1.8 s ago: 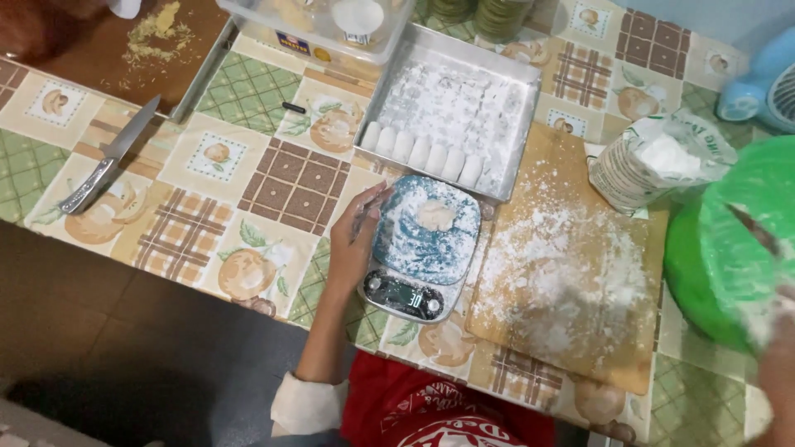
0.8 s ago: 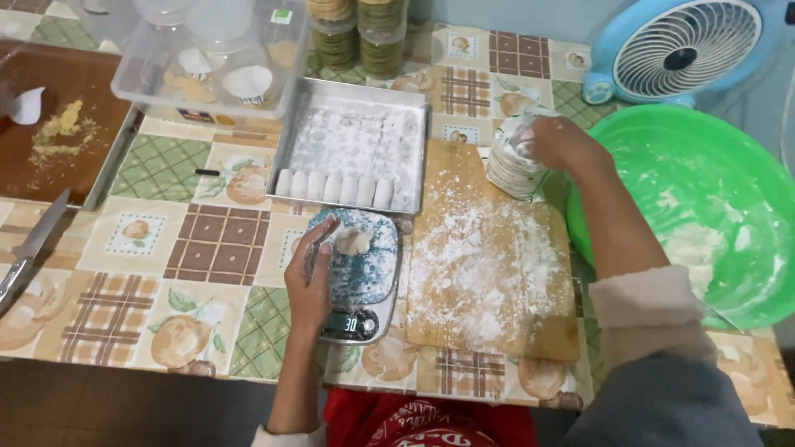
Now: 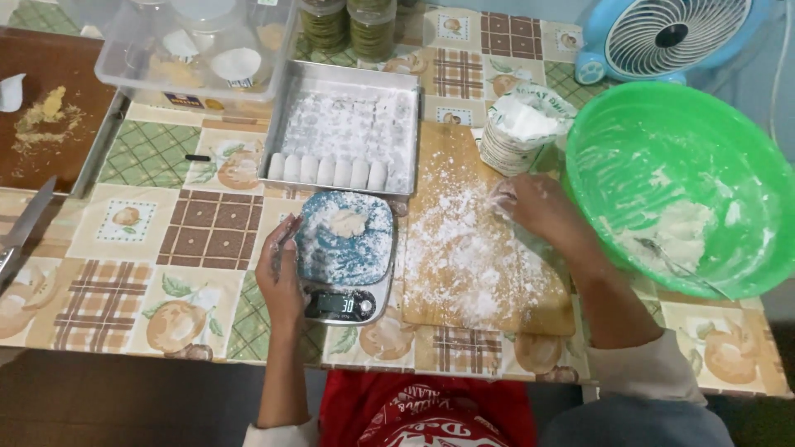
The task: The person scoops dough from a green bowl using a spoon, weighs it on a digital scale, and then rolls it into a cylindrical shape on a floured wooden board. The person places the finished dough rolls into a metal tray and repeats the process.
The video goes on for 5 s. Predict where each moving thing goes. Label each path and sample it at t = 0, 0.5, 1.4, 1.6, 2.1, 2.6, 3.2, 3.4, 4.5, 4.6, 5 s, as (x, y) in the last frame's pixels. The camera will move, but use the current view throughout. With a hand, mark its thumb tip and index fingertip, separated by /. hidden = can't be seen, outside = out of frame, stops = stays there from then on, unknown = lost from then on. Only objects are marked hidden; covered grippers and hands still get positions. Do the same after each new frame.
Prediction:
first piece of white dough: (345, 223) (345, 223) (439, 225) (507, 245) (472, 246) (483, 247) (483, 248) (507, 240) hidden hidden (499, 240)
left hand: (289, 242)/(291, 219) (296, 251)/(288, 222) (292, 253)/(289, 226) (332, 244)/(332, 216) (458, 223)/(482, 222) (446, 220)/(479, 219) (438, 226)/(465, 222) (401, 213)/(425, 206) (379, 225)/(399, 208) (375, 238)/(392, 224) (415, 229)/(432, 220)
right hand: (505, 212)/(507, 204) (390, 215)/(377, 211) (435, 236)/(433, 214) (505, 225)/(497, 220) (514, 240)/(514, 223) (493, 279)/(478, 228) (486, 262)/(484, 226) (498, 240)/(499, 213) (457, 268)/(445, 226) (451, 275)/(436, 229) (508, 261)/(481, 213)

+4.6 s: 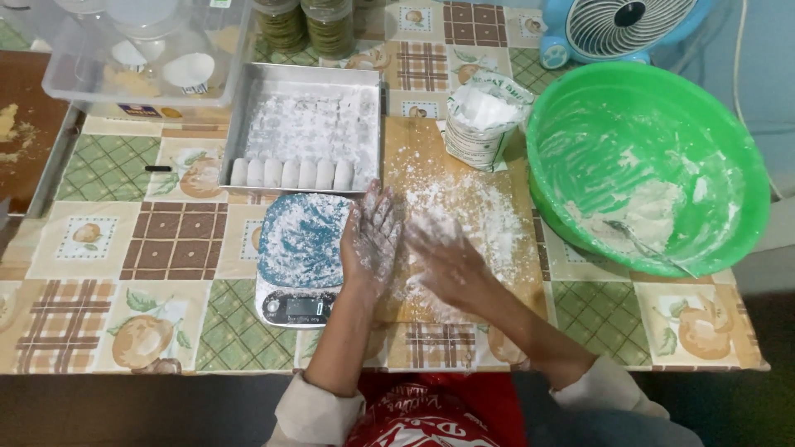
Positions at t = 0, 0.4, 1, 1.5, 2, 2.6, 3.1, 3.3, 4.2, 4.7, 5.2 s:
first piece of white dough: hidden (470, 231) (465, 227) hidden hidden (480, 204) (490, 230) hidden hidden (461, 215) (480, 236)
left hand: (346, 237)/(364, 221) (386, 225)/(404, 215) (380, 241)/(395, 229) (351, 215)/(370, 196) (347, 216)/(364, 196) (356, 228)/(373, 209) (368, 219)/(384, 201) (367, 224)/(382, 206) (352, 228)/(366, 208) (364, 235)/(376, 218) (364, 232)/(379, 216)
right hand: (424, 269)/(406, 224) (482, 251)/(452, 205) (472, 242)/(446, 207) (421, 270)/(408, 227) (439, 243)/(428, 207) (471, 217)/(484, 198) (490, 242)/(487, 219) (490, 243)/(486, 226) (403, 261)/(403, 225) (450, 218)/(470, 202) (479, 246)/(481, 220)

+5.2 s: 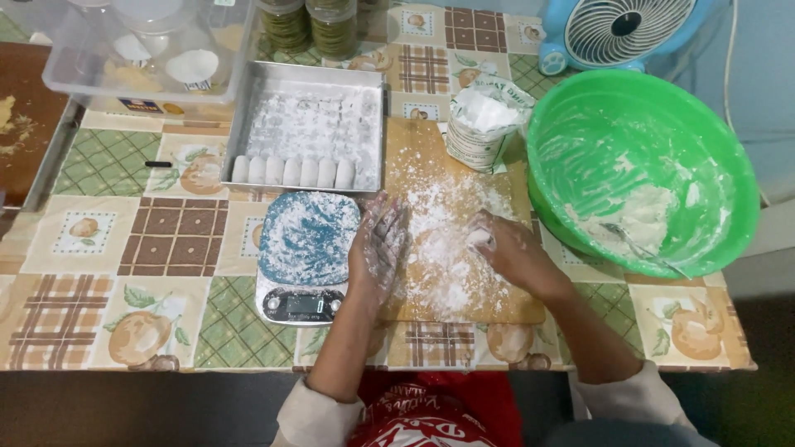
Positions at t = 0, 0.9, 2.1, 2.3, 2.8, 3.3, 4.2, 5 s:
first piece of white dough: (478, 237) (435, 242) (443, 231) (442, 235) (456, 224) (457, 227) (462, 223) (464, 211)
left hand: (363, 231)/(378, 216) (420, 227)/(440, 221) (404, 206)/(421, 209) (377, 199)/(397, 202) (376, 207)/(390, 206) (377, 215)/(391, 211) (338, 208)/(354, 186) (302, 206)/(320, 183)
right hand: (478, 247)/(479, 222) (444, 237)/(436, 199) (484, 225)/(479, 197) (450, 232)/(455, 195) (464, 243)/(461, 191) (473, 246)/(441, 204) (479, 216)/(473, 192) (462, 186)/(463, 189)

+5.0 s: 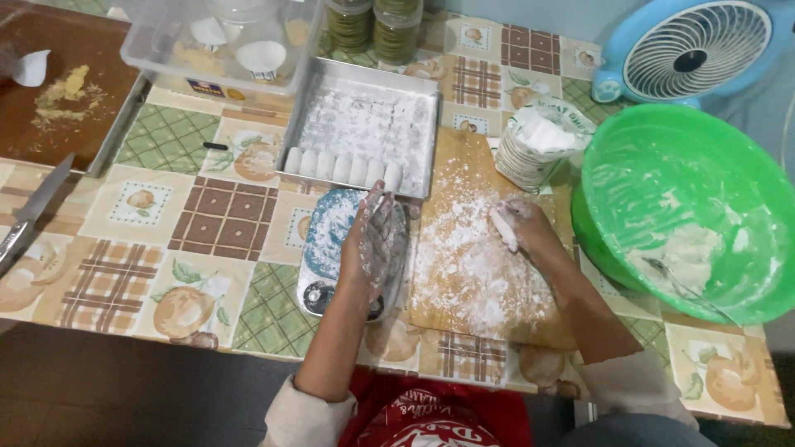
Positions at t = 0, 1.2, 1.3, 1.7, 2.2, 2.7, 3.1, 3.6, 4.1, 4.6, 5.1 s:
metal spoon: (684, 289) (684, 289) (684, 289) (684, 289) (678, 277) (744, 249) (718, 252) (702, 251) (616, 229) (409, 242) (406, 229)
first piece of white dough: (503, 228) (422, 185) (419, 184) (408, 178) stops
second piece of white dough: hidden hidden hidden hidden hidden hidden hidden (673, 233) (595, 195) (377, 234) (356, 234)
left hand: (362, 206)/(378, 186) (275, 194)/(300, 173) (283, 196)/(306, 177) (381, 222)/(390, 205) (560, 261)/(550, 243) (636, 270)/(611, 218) (638, 266)/(612, 220) (632, 267)/(609, 221) (506, 253)/(520, 206) (360, 278)/(359, 224) (335, 280)/(343, 234)
right hand: (504, 203)/(504, 206) (411, 171)/(427, 167) (410, 168)/(425, 166) (488, 165)/(479, 161) (680, 281)/(686, 273) (762, 264)/(744, 264) (733, 262)/(722, 272) (713, 258)/(707, 252) (614, 248)/(626, 234) (423, 262)/(420, 251) (421, 254)/(432, 230)

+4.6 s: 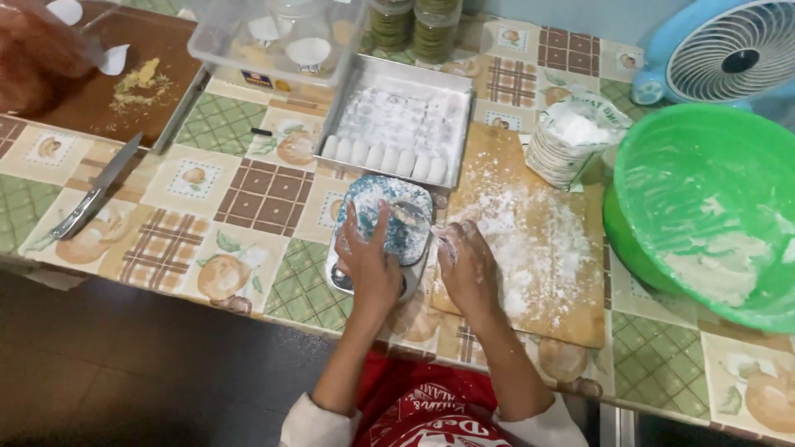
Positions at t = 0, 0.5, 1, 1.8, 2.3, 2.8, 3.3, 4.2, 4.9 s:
metal spoon: (435, 228) (429, 218) (447, 218) (432, 228) (434, 235) (718, 235) (695, 239) (704, 266) (711, 288)
second piece of white dough: (404, 214) (386, 213) stops
left hand: (385, 261)/(387, 208) (361, 261)/(372, 218) (321, 251)/(332, 203) (326, 257)/(337, 213) (331, 256)/(345, 211) (332, 250)/(346, 208) (333, 244)/(344, 202) (332, 225)/(338, 200) (343, 229)/(348, 208)
right hand: (447, 250)/(445, 238) (445, 242)/(458, 221) (474, 244)/(479, 227) (464, 248)/(460, 243) (466, 251)/(460, 245) (721, 294)/(719, 257) (710, 262)/(705, 251) unknown

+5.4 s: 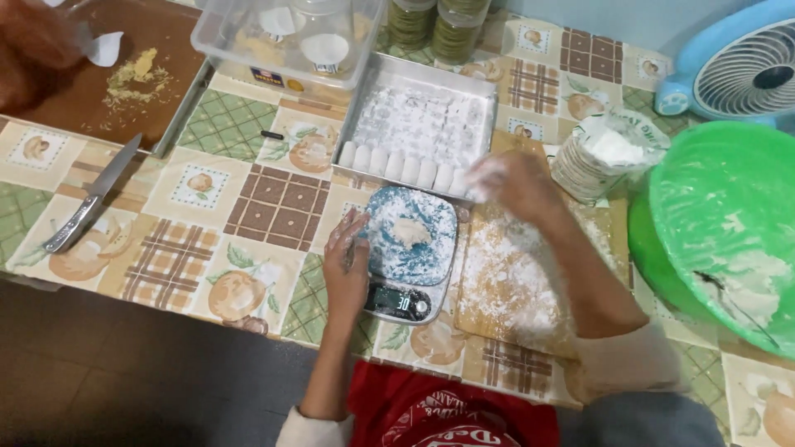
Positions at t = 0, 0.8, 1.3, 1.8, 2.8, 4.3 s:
second piece of white dough: (410, 231) (410, 231) (414, 240) (571, 255) (544, 258) (581, 261)
left hand: (364, 241)/(365, 216) (356, 251)/(358, 224) (355, 249)/(358, 222) (480, 247)/(484, 228) (498, 270)/(511, 267) (498, 233)/(508, 240)
right hand: (478, 184)/(469, 180) (426, 233)/(420, 216) (427, 251)/(411, 239) (555, 252)/(554, 230) (539, 279)/(543, 259) (554, 272)/(553, 246)

